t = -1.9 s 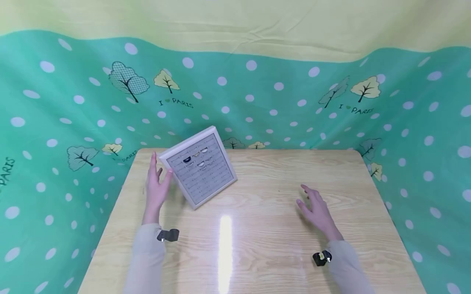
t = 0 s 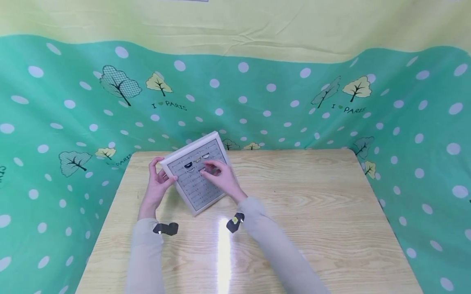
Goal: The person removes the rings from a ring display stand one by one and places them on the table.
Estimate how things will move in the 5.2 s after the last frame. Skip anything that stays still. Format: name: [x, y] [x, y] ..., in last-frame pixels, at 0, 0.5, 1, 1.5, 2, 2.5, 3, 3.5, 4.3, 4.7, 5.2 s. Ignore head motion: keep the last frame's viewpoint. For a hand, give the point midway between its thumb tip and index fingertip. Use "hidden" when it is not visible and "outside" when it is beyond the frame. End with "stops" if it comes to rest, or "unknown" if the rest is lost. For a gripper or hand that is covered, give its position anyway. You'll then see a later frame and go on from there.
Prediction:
black ring: [188, 165] [187, 165] [186, 166] [187, 166] [188, 167] [190, 168] [208, 174] [228, 176] [256, 184] [266, 185] [271, 185]
right hand: [198, 169] [182, 166] [182, 168] [183, 169] [184, 169] [187, 172] [206, 178] [226, 180] [255, 187] [263, 189] [270, 188]

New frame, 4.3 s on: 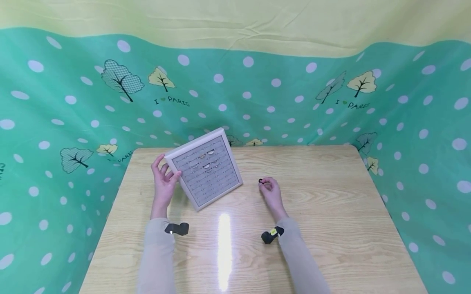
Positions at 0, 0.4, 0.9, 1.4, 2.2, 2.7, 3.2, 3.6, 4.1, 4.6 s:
black ring: [261, 180] [269, 182] [275, 181] stops
right hand: [258, 184] [266, 185] [273, 184] [274, 185] [277, 183] [265, 178] [250, 174] [232, 164] [216, 161] [205, 159]

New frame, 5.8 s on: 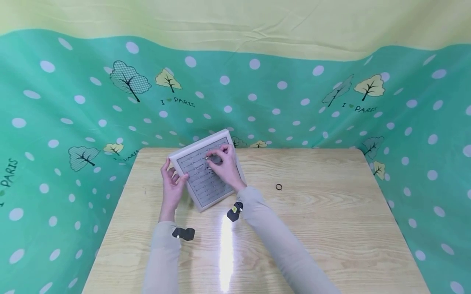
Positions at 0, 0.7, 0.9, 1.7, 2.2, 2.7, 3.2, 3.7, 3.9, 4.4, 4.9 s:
gold ring: [207, 158] [207, 160] [207, 161] [221, 164] [237, 166] [245, 172] [257, 180] [274, 183] [278, 185] [286, 187] [287, 187]
right hand: [203, 159] [205, 162] [205, 162] [219, 163] [233, 167] [242, 172] [255, 180] [272, 185] [277, 187] [285, 189] [285, 190]

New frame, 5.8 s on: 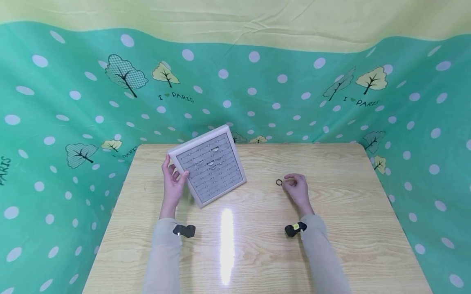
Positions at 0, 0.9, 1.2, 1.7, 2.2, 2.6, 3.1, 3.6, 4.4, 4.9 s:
silver band ring: [215, 149] [215, 149] [215, 149] [215, 149] [215, 149] [214, 150] [215, 150] [216, 152] [222, 158] [229, 161]
right hand: [283, 182] [248, 169] [238, 163] [224, 157] [213, 151] [211, 152] [212, 153] [213, 154] [221, 160] [228, 163]

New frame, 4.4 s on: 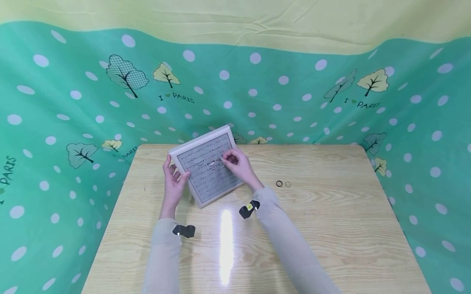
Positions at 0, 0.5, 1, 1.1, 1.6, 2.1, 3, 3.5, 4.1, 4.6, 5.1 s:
silver band ring: [222, 158] [230, 161] [242, 167] [245, 169] [261, 174] [274, 179] [296, 184] stops
right hand: [221, 161] [228, 164] [241, 170] [244, 171] [259, 176] [272, 182] [295, 186] [295, 188] [294, 187] [280, 184] [268, 184]

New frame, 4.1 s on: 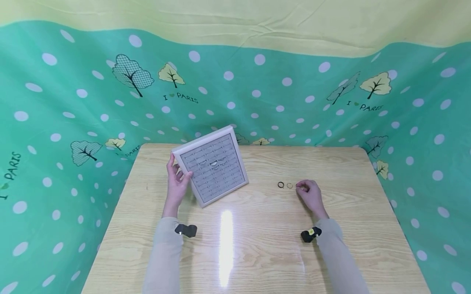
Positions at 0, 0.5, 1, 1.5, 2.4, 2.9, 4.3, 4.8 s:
right hand: [296, 188] [282, 185] [270, 185] [255, 183] [228, 171] [215, 171] [199, 166] [200, 167]

